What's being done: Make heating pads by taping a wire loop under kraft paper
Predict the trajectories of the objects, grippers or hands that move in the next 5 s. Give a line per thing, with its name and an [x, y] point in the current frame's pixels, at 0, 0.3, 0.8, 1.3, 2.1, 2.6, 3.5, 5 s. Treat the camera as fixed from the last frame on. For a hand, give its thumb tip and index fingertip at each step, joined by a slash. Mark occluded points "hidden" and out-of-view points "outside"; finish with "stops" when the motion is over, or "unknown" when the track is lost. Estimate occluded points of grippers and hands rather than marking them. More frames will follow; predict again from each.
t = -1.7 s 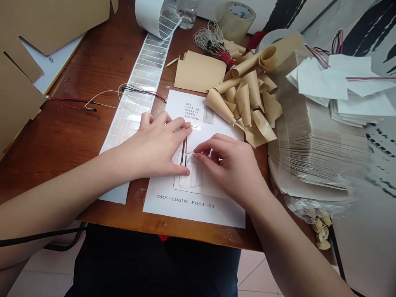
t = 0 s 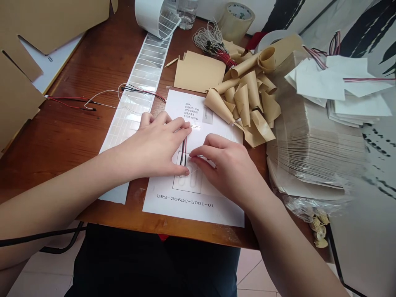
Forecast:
left hand: [188, 166]/[189, 133] [188, 166]/[189, 134] [189, 165]/[189, 133] [188, 166]/[190, 133] [188, 160]/[189, 133] [186, 148]/[188, 133] [192, 152]/[189, 133] [192, 154]/[189, 134]
right hand: [196, 155]/[192, 162] [194, 156]/[190, 159] [194, 159]/[189, 163] [193, 160]/[189, 165] [201, 155]/[192, 157] [200, 161]/[192, 166] [201, 160]/[196, 164] [204, 159]/[197, 164]

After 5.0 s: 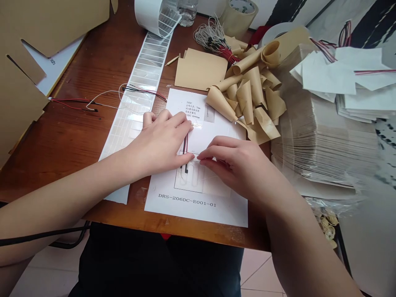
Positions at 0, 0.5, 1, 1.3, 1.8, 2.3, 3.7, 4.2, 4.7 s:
right hand: [205, 158]/[199, 164] [208, 158]/[198, 162] [212, 161]/[192, 165] [215, 164]/[192, 167] [215, 164]/[196, 169] [213, 165]/[192, 165] [217, 165]/[200, 171] [219, 164]/[201, 172] [219, 165]/[203, 174]

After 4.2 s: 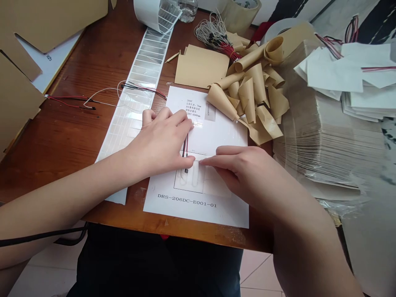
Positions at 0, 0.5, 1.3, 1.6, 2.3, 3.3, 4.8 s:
left hand: [194, 156]/[190, 134] [193, 155]/[190, 133] [198, 155]/[190, 133] [198, 156]/[190, 132] [198, 156]/[191, 133] [204, 153]/[192, 132] [201, 156]/[190, 133]
right hand: [220, 163]/[202, 172] [220, 165]/[203, 174] [221, 164]/[210, 168] [217, 167]/[213, 178] [213, 170]/[211, 177] [221, 178]/[213, 178] [209, 188]/[202, 192]

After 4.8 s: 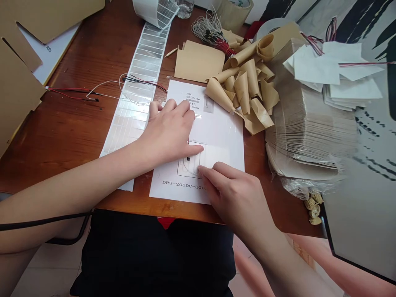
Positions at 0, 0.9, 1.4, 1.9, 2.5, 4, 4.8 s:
white heating wire with red and black leads: [190, 161] [190, 166] [189, 169] [189, 172] [190, 170] [193, 151] [193, 147]
left hand: [201, 145]/[190, 125] [202, 153]/[190, 125] [201, 155]/[191, 127] [200, 153]/[200, 152] [202, 150]/[207, 155] [191, 179]/[186, 183] [188, 172]/[186, 178]
right hand: [210, 172]/[203, 178] [211, 179]/[201, 176] [207, 182]/[202, 183] [204, 193]/[191, 190] [225, 161]/[219, 159] [202, 163]/[214, 158] [205, 165]/[213, 164]

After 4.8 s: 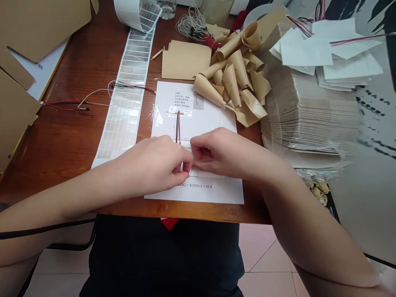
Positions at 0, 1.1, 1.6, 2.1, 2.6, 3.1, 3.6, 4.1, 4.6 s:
white heating wire with red and black leads: [183, 147] [183, 148] [184, 149] [183, 149] [184, 149] [184, 149] [187, 159] [187, 162] [187, 162]
left hand: [180, 172]/[179, 177] [179, 174]/[177, 181] [182, 176]/[181, 184] [184, 178]/[182, 185] [184, 179]/[185, 185] [183, 178]/[184, 184] [179, 169]/[178, 174] [178, 164]/[176, 169] [179, 163]/[176, 168]

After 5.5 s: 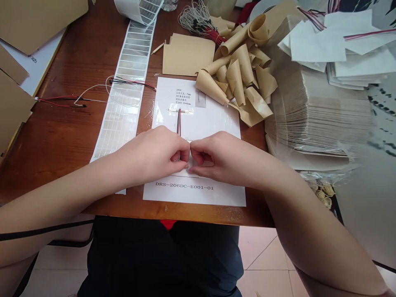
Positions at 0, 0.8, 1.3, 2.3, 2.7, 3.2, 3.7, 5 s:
left hand: [180, 163]/[177, 168] [180, 157]/[179, 162] [183, 155]/[183, 159] [181, 153]/[182, 156] [182, 153]/[185, 156] [185, 151]/[184, 154] stops
right hand: [197, 169]/[205, 167] [195, 169]/[205, 166] [195, 169]/[208, 165] [200, 154]/[209, 154] [198, 152]/[207, 151] [193, 160]/[202, 158] [193, 163]/[204, 161] [199, 154]/[208, 156]

